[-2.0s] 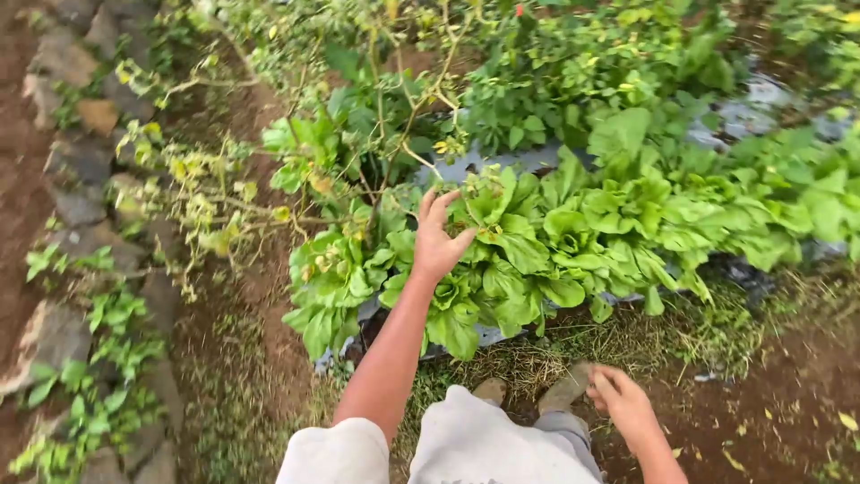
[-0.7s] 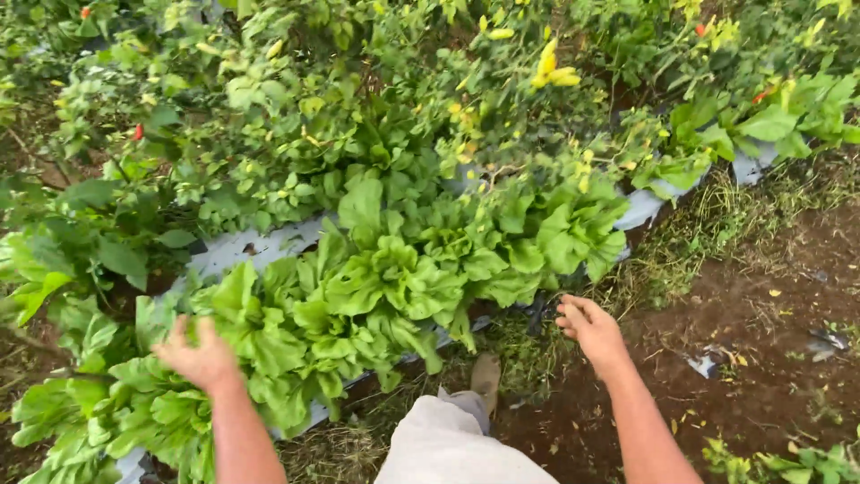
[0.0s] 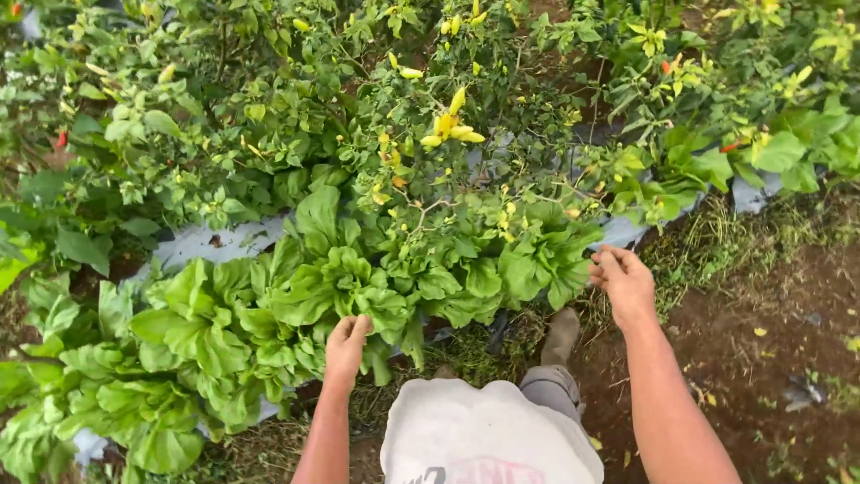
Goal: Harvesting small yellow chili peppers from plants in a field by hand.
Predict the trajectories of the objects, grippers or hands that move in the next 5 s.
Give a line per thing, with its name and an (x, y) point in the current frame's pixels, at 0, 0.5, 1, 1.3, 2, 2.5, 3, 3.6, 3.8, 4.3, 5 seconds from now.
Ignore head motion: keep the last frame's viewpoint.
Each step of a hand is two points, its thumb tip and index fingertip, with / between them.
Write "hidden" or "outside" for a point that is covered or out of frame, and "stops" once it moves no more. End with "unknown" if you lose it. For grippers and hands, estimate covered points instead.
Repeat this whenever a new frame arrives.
chili branch with a cluster of yellow peppers: (449, 126) (449, 126) (449, 126) (449, 126) (449, 126) (449, 126) (449, 126) (449, 126) (449, 126) (485, 172) (545, 215)
handful of small yellow chili peppers: hidden hidden hidden hidden hidden hidden hidden hidden hidden (530, 201) (562, 234)
left hand: (365, 317)/(372, 327) (541, 277)/(537, 282) (554, 227)/(548, 233) (536, 206)/(544, 205) (544, 237)/(537, 236) (551, 250)/(535, 237) (543, 250)/(530, 239) (478, 233)/(470, 231) (507, 235)/(479, 238) (513, 258)/(482, 260) (519, 261)/(493, 261)
right hand: (606, 256)/(603, 250) (603, 182)/(621, 175) (618, 202)/(617, 196) (632, 217)/(614, 213) (554, 252)/(555, 241) (556, 255)/(565, 256) (561, 208)/(556, 215) (511, 222)/(503, 222) (520, 236)/(514, 241) (518, 185)/(508, 190) (498, 197)/(505, 197)

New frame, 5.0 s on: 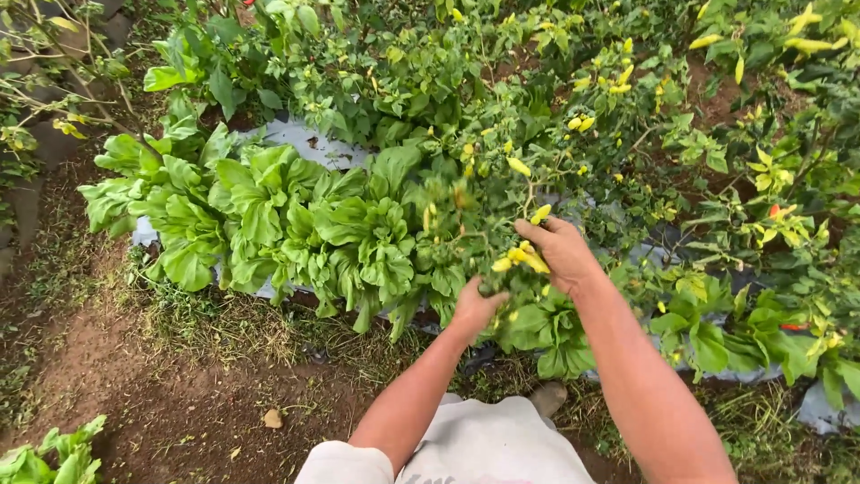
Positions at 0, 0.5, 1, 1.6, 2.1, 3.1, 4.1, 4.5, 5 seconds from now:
chili branch with a cluster of yellow peppers: (524, 253) (553, 291) (564, 301) (566, 286) (590, 293) (555, 353) (547, 338) (544, 344) (536, 347)
handful of small yellow chili peppers: (546, 288) (567, 297) (588, 306) (579, 325) (573, 339) hidden hidden (456, 281) (457, 278)
left hand: (509, 295)/(490, 282) (548, 246)/(552, 246) (553, 255)/(553, 262) (560, 238)/(561, 253) (570, 242)/(567, 257) (577, 344)/(565, 342) (488, 339)/(480, 346) (457, 365)/(450, 372) (508, 316)/(500, 326)
right hand: (509, 221)/(519, 227) (539, 270)/(548, 269) (569, 301)/(567, 288) (597, 298)/(575, 277) (565, 313)/(563, 309) (482, 250)/(493, 240) (470, 266)/(468, 270) (445, 254)/(447, 256) (456, 259)/(455, 254)

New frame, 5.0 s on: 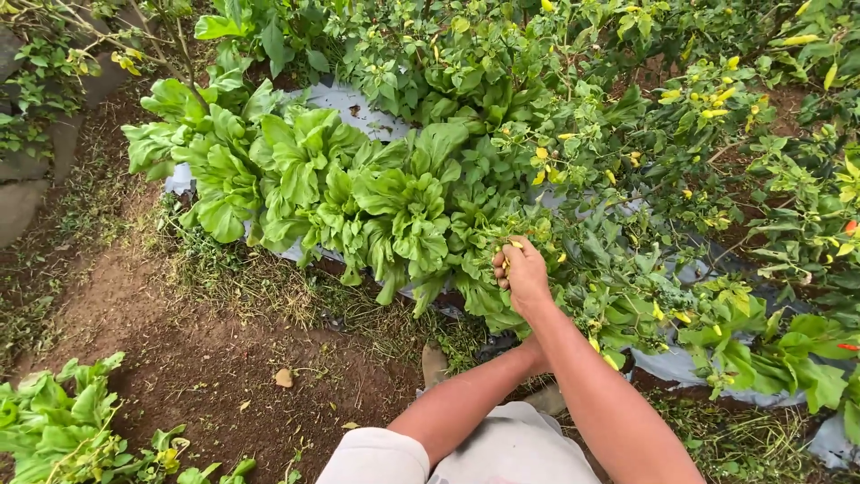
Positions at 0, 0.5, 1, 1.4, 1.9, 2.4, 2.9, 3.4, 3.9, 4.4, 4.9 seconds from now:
chili branch with a cluster of yellow peppers: (597, 339) (562, 303) (486, 306) (465, 301) (451, 296) (444, 289) (444, 295) (455, 296) (460, 310) (474, 310) (476, 322)
handful of small yellow chili peppers: (505, 263) (525, 328) hidden hidden hidden hidden hidden hidden hidden hidden hidden
left hand: (556, 307)/(545, 316) (556, 301)/(547, 310) (494, 310)/(496, 303) (475, 315)/(475, 297) (456, 311)/(466, 294) (442, 313)/(457, 284) (449, 310)/(462, 291) (465, 301)/(469, 288) (466, 321)/(473, 311) (479, 323)/(485, 312) (485, 330)/(489, 312)
right hand: (507, 244)/(505, 240) (519, 309)/(503, 303) (584, 348)/(574, 340) (616, 197)/(624, 180) (596, 163)/(599, 163) (606, 168)/(593, 164) (579, 179)/(580, 181) (585, 198)/(592, 208) (613, 226)/(610, 225) (578, 120)/(576, 113) (544, 164)/(535, 171)

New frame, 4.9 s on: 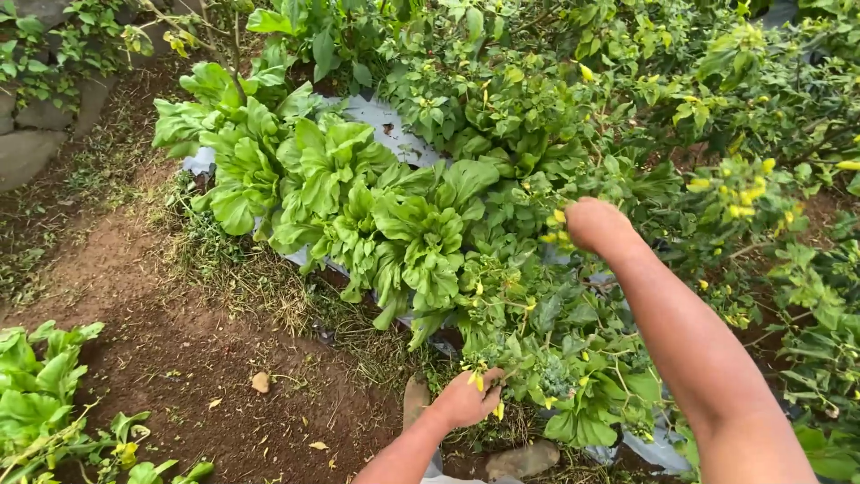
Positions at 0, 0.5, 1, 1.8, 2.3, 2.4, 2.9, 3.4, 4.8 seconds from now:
chili branch with a cluster of yellow peppers: (489, 379) (490, 381) (505, 391) (487, 362) (488, 341) (492, 341) (486, 370) (485, 362) (556, 285)
left hand: (497, 391)/(503, 370) (498, 395)/(505, 378) (512, 408)/(502, 422) (496, 375)/(501, 369) (493, 353)/(499, 356) (499, 354)/(504, 356) (501, 379)/(499, 378) (501, 371)/(499, 374) (573, 330)/(565, 306)
right hand: (589, 233)/(578, 237) (567, 197)/(554, 199) (521, 185)/(529, 192) (559, 246)/(538, 234) (588, 405)/(577, 403) (637, 368)/(630, 357) (718, 300)/(701, 272) (738, 280)/(726, 269) (740, 301)/(742, 301)

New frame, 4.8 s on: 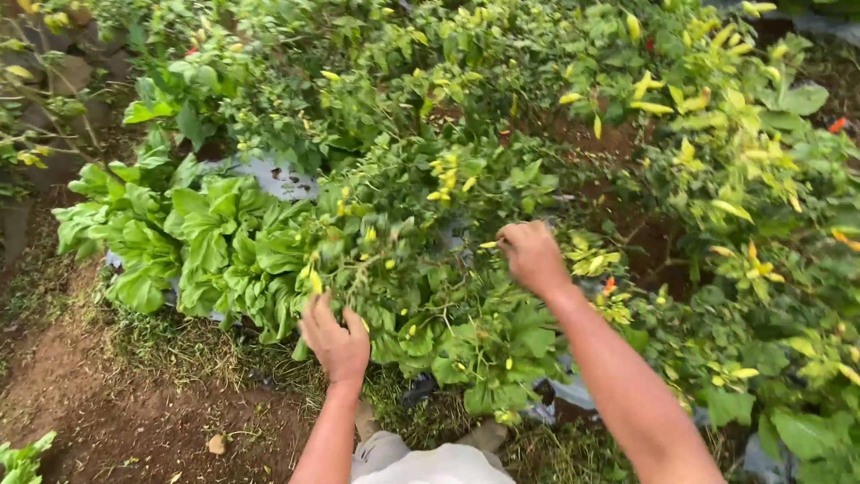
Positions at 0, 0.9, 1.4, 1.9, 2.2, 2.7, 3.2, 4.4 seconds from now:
chili branch with a cluster of yellow peppers: (322, 277) (409, 262) stops
leafy chili branch with small pale peppers: (726, 376) (726, 376) (726, 376) (726, 376) (726, 376) (726, 376) (726, 376) (693, 365)
left hand: (347, 312)/(331, 293) (573, 354)/(544, 349) (533, 383)/(524, 374) (572, 424)/(577, 410) (650, 438)/(648, 429) (789, 439)/(777, 426) outside (691, 405)/(698, 396)
right hand: (501, 243)/(504, 242) (509, 367)/(506, 363) (511, 419)/(511, 421) outside (746, 477)/(736, 459) outside (856, 385)/(844, 382) (831, 440)/(810, 425)

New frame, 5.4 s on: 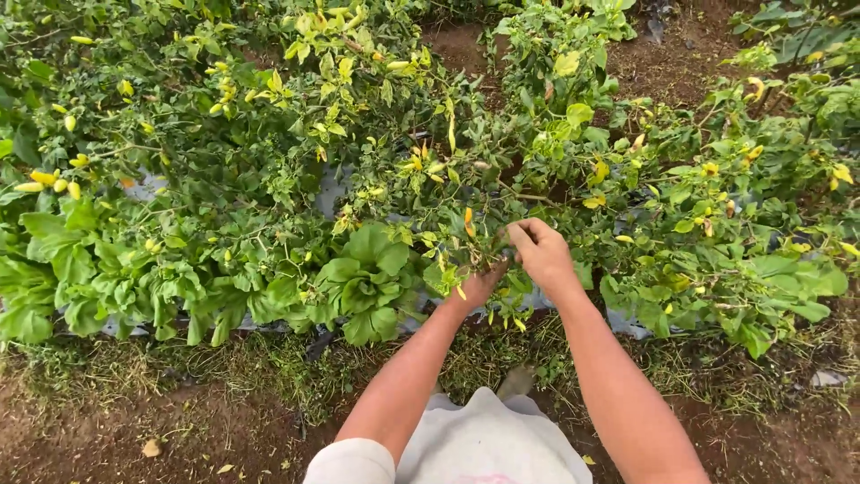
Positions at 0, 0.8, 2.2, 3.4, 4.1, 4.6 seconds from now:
handful of small yellow chili peppers: hidden (533, 250) hidden (534, 284) hidden hidden
leafy chili branch with small pale peppers: (470, 253) (471, 263) (473, 261) (487, 256) (480, 247) (471, 248)
small orange chili pepper: (469, 221) (469, 221) (499, 282) (503, 345) hidden hidden
left hand: (484, 272)/(515, 250) (481, 272)/(512, 261) (501, 280)/(500, 273) (506, 274)/(502, 260) (499, 278)/(491, 267) (496, 282)/(490, 271)
right hand: (514, 228)/(509, 235) (525, 222)/(514, 217) (495, 273)/(492, 264) (511, 276)/(524, 275) (479, 339)/(491, 353) (537, 271)/(534, 273)

